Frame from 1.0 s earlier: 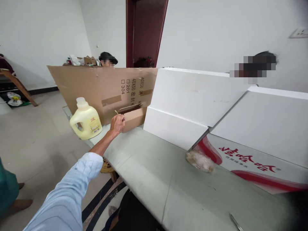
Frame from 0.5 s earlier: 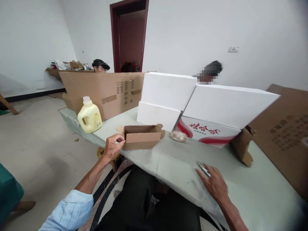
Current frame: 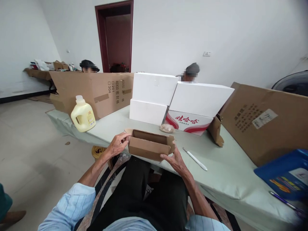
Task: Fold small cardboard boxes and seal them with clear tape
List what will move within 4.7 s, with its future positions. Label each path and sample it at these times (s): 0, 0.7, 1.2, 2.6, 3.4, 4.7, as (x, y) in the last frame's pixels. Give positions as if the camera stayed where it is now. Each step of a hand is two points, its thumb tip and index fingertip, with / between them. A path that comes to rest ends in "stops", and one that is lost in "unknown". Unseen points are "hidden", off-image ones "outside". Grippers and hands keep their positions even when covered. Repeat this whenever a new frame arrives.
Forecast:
small brown cardboard box: (151, 146) (147, 146) (148, 145) (155, 157) (148, 145) (140, 144)
left hand: (127, 141)/(133, 139) (126, 153)/(128, 154) (129, 151)/(131, 150) (133, 168)/(140, 146) (132, 154)/(136, 133) (132, 151)/(134, 128)

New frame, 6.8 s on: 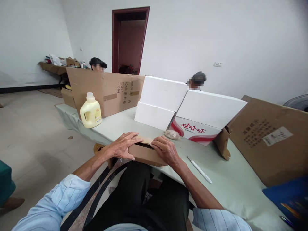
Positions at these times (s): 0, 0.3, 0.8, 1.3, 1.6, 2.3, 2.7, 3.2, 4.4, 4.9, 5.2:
strip of clear tape: (150, 141) (149, 142) (149, 143) (148, 142) (149, 142) (149, 142) (148, 142) (180, 129) (172, 133) hidden hidden
left hand: (133, 159)/(143, 141) (133, 158)/(142, 142) (134, 161)/(142, 142) (134, 159)/(142, 142) (134, 158)/(143, 143) (133, 158)/(142, 143) (135, 159)/(143, 143) (134, 159)/(145, 144) (132, 152)/(147, 140) (134, 154)/(147, 139) (134, 158)/(145, 139)
right hand: (152, 144)/(150, 145) (152, 145)/(150, 147) (150, 146)/(150, 148) (150, 147)/(149, 148) (150, 145)/(149, 148) (149, 147)/(149, 148) (150, 145)/(148, 149) (180, 125)/(179, 130) (171, 134)/(171, 135) (170, 133)/(172, 133) (173, 134)/(173, 132)

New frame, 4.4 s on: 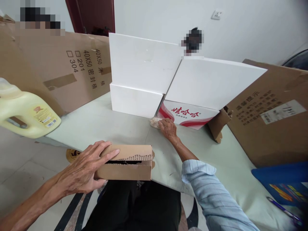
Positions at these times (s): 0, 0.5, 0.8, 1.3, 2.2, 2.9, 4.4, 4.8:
small brown cardboard box: (125, 162) (127, 162) (126, 161) (126, 163) (125, 169) (122, 166) (128, 164) (128, 158)
left hand: (101, 171)/(120, 150) (104, 173)/(120, 150) (105, 179)/(117, 149) (105, 181)/(115, 150) (104, 182)/(110, 156) (103, 168)/(115, 153) (94, 185)/(99, 159) (103, 165)/(93, 143)
right hand: (159, 122)/(159, 122) (158, 121)/(160, 120) (160, 124)/(161, 120) (158, 139)/(154, 132) (151, 171)/(149, 171) (144, 169)/(142, 158) (150, 177)/(154, 169) (154, 168)/(158, 162)

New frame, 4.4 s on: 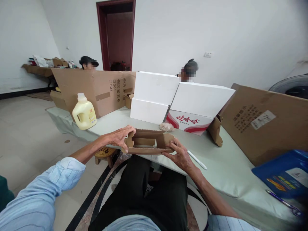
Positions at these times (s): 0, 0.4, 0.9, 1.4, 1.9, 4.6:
small brown cardboard box: (149, 142) (148, 139) (150, 135) (153, 133) (155, 138) (218, 130)
left hand: (129, 151)/(132, 137) (132, 143)/(128, 129) (137, 129)/(128, 117) (138, 127)/(135, 123) (141, 129)/(138, 127) (144, 152)/(143, 152)
right hand: (163, 151)/(166, 148) (166, 146)/(168, 143) (164, 141)/(165, 139) (177, 132)/(171, 131) (181, 154)/(185, 161) (215, 139)/(219, 138)

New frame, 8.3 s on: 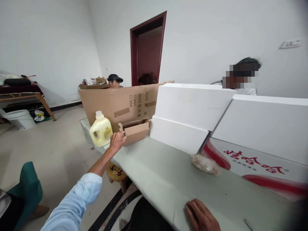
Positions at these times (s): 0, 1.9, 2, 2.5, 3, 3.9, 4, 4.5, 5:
small brown cardboard box: (136, 132) (165, 197) (165, 196) (177, 194) (171, 202) (166, 202) (165, 203) (166, 200) (165, 210)
left hand: (125, 137)/(127, 134) (136, 182)/(139, 178) (137, 178)/(140, 165) (141, 204)/(146, 173) (141, 200)/(145, 177) (142, 223)/(151, 182) (143, 217)/(151, 180) (142, 222)/(153, 184) (135, 212)/(154, 183)
right hand: (187, 207)/(187, 207) (177, 225)/(187, 188) (178, 225)/(189, 189) (200, 217)/(198, 194) (209, 218)/(189, 204) (203, 213)/(197, 213) (202, 215)/(201, 202) (192, 196)/(191, 183) (187, 205)/(186, 183)

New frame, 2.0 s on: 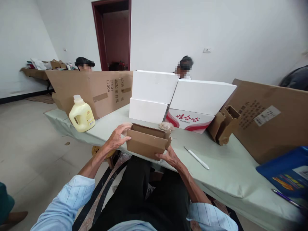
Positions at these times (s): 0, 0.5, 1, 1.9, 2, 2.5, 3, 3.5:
small brown cardboard box: (148, 142) (154, 141) (151, 145) (148, 144) (148, 145) (148, 143) (149, 145) (148, 147)
left hand: (129, 137)/(130, 129) (132, 156)/(133, 136) (133, 148)/(134, 136) (136, 158)/(138, 136) (136, 156)/(138, 136) (136, 159)/(140, 137) (131, 154)/(141, 133) (131, 155)/(141, 135)
right hand: (156, 153)/(160, 137) (166, 145)/(165, 138) (170, 144)/(160, 145) (167, 141)/(165, 146) (167, 141)/(166, 138) (162, 136)/(161, 131) (160, 138)/(159, 129) (151, 138)/(148, 133)

